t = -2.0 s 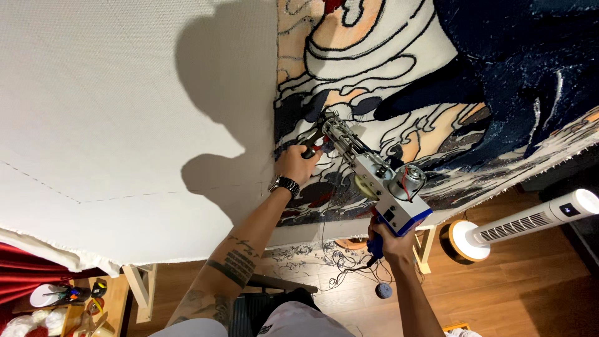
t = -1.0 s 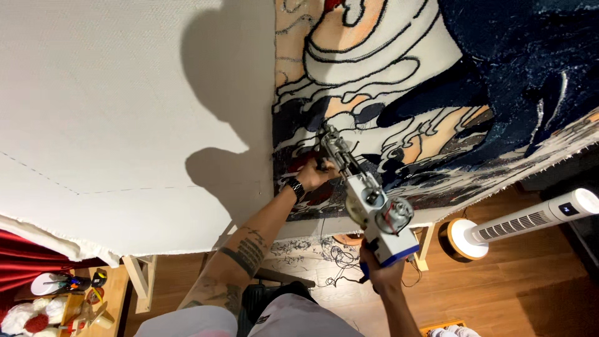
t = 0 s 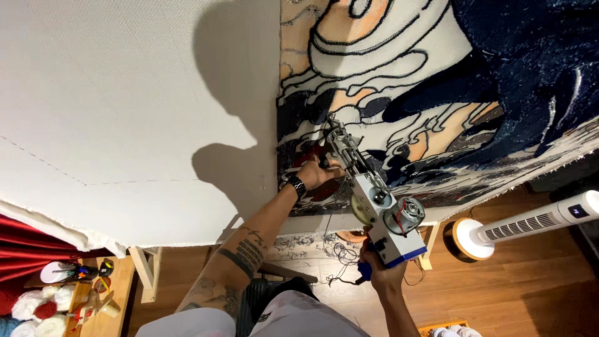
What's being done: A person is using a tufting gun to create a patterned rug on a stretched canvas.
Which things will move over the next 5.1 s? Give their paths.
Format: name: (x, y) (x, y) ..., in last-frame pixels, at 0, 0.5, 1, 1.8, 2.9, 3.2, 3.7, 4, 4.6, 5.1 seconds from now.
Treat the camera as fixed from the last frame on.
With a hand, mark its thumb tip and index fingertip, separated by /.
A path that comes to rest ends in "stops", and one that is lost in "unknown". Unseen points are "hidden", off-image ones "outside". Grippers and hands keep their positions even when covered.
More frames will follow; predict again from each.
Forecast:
silver and blue tufting gun: (373, 194) (366, 168) (367, 168) (379, 167) (392, 193) (411, 208) (430, 223) (428, 224) (412, 224) (400, 209)
left hand: (343, 173)/(338, 173) (321, 143)/(316, 144) (316, 143)/(309, 145) (334, 136)/(326, 160) (328, 161)/(321, 143) (319, 129)/(307, 100) (321, 156)/(328, 131) (322, 119)/(331, 94) (290, 121)/(266, 96) (308, 158)/(293, 139)
right hand: (364, 252)/(367, 230) (356, 224)/(357, 223) (356, 221)/(354, 226) (370, 212)/(375, 220) (396, 250)/(402, 237) (412, 268)/(418, 257) (429, 283)/(434, 270) (425, 284)/(431, 269) (416, 283)/(419, 268) (402, 272)/(403, 247)

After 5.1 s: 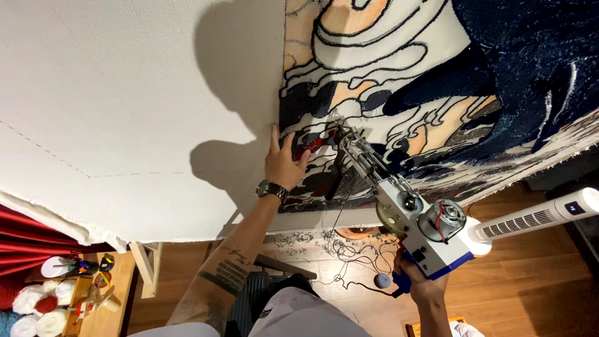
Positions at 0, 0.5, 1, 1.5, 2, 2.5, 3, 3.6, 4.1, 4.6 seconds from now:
silver and blue tufting gun: (400, 200) (403, 205) (403, 202) (393, 197) (391, 195) (377, 189) (376, 186) (384, 185) (382, 178) (380, 184)
left hand: (309, 151)/(295, 133) (327, 145)/(329, 118) (360, 186)/(363, 177) (349, 172)/(345, 175) (345, 169)/(347, 168) (331, 160)/(320, 168) (325, 164)/(322, 170) (322, 157)/(319, 167) (314, 159)/(309, 170) (301, 163)/(302, 172)
right hand: (401, 260)/(402, 237) (403, 266)/(405, 246) (402, 262)/(403, 236) (382, 248)/(384, 243) (387, 240)/(387, 236) (419, 252)/(434, 215) (407, 219)/(437, 186) (411, 206)/(454, 178) (417, 207)/(458, 175) (419, 210)/(448, 183)

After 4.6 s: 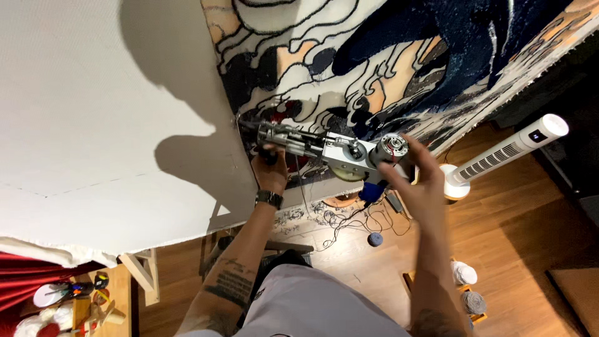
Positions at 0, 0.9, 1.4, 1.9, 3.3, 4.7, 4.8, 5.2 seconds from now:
silver and blue tufting gun: (340, 150) (342, 158) (354, 166) (370, 170) (355, 175) (315, 166) (315, 165) (313, 161)
left hand: (262, 144)/(264, 153) (280, 147)/(280, 157) (292, 149)/(289, 157) (306, 160)/(300, 168) (297, 145)/(285, 144) (266, 127)/(266, 128) (266, 126)/(266, 127) (265, 122)/(264, 122)
right hand: (377, 168)/(399, 136) (374, 179)/(388, 157) (367, 219)/(389, 181) (364, 214)/(370, 221) (354, 223)/(361, 227) (309, 212)/(318, 215) stops

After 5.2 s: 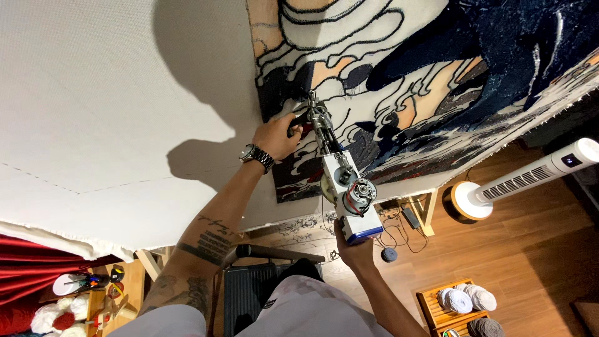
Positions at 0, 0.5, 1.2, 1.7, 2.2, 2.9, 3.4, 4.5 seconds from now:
silver and blue tufting gun: (340, 171) (335, 159) (338, 156) (339, 151) (343, 143) (366, 154) (380, 167) (370, 174)
left hand: (295, 130)/(294, 130) (291, 118)/(289, 119) (290, 109)/(289, 111) (291, 99)/(288, 104) (294, 90)/(290, 92) (334, 137)/(323, 123) (346, 141)/(345, 140) (346, 159)/(340, 157)
right hand: (329, 224)/(338, 225) (325, 206)/(332, 207) (328, 197)/(333, 208) (327, 200)/(330, 207) (329, 195)/(331, 203) (355, 210)/(360, 200) (364, 223)/(369, 214) (361, 229)/(365, 219)

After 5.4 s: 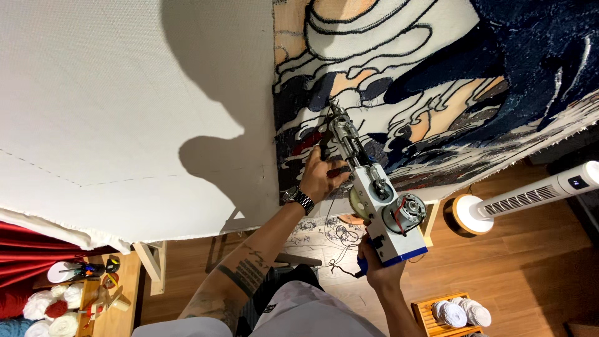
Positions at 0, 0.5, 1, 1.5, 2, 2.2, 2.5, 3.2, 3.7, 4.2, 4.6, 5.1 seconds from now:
silver and blue tufting gun: (373, 185) (371, 187) (367, 178) (362, 154) (360, 159) (360, 159) (362, 157) (372, 148) (379, 152) (393, 173) (408, 183) (389, 186)
left hand: (349, 175)/(339, 163) (349, 172)/(342, 168) (342, 163)/(336, 161) (310, 135)/(316, 132) (312, 132)/(305, 128) (311, 130)/(303, 124) (311, 122)/(303, 115) (312, 111)/(305, 102) (329, 129)/(312, 106) (360, 148)/(359, 148) (372, 158)/(370, 156) (361, 173)/(355, 167)
right hand: (363, 241)/(366, 226) (362, 241)/(363, 228) (358, 232)/(363, 233) (349, 206)/(349, 214) (350, 210)/(345, 217) (351, 211)/(346, 208) (351, 207)/(348, 223) (356, 202)/(355, 212) (365, 210)/(369, 202) (381, 233)/(382, 211) (393, 247)/(393, 225) (384, 246)/(385, 224)

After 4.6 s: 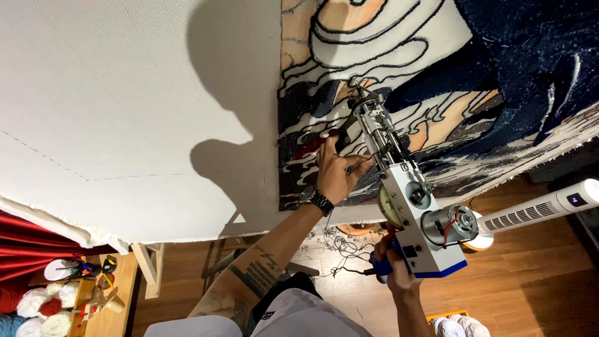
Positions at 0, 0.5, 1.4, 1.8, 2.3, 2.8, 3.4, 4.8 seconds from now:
silver and blue tufting gun: (404, 186) (387, 189) (374, 174) (364, 162) (367, 163) (371, 167) (376, 162) (401, 186)
left hand: (371, 161)/(368, 160) (360, 177)/(355, 172) (336, 160)/(329, 147) (341, 153)/(334, 140) (344, 148)/(336, 133) (349, 152)/(341, 140) (350, 145)/(343, 130) (364, 158)/(363, 161)
right hand: (389, 247)/(389, 227) (380, 247)/(382, 226) (367, 226)/(372, 210) (354, 206)/(352, 223) (355, 207)/(352, 214) (361, 219)/(361, 211) (363, 216)/(361, 205) (385, 244)/(386, 228)

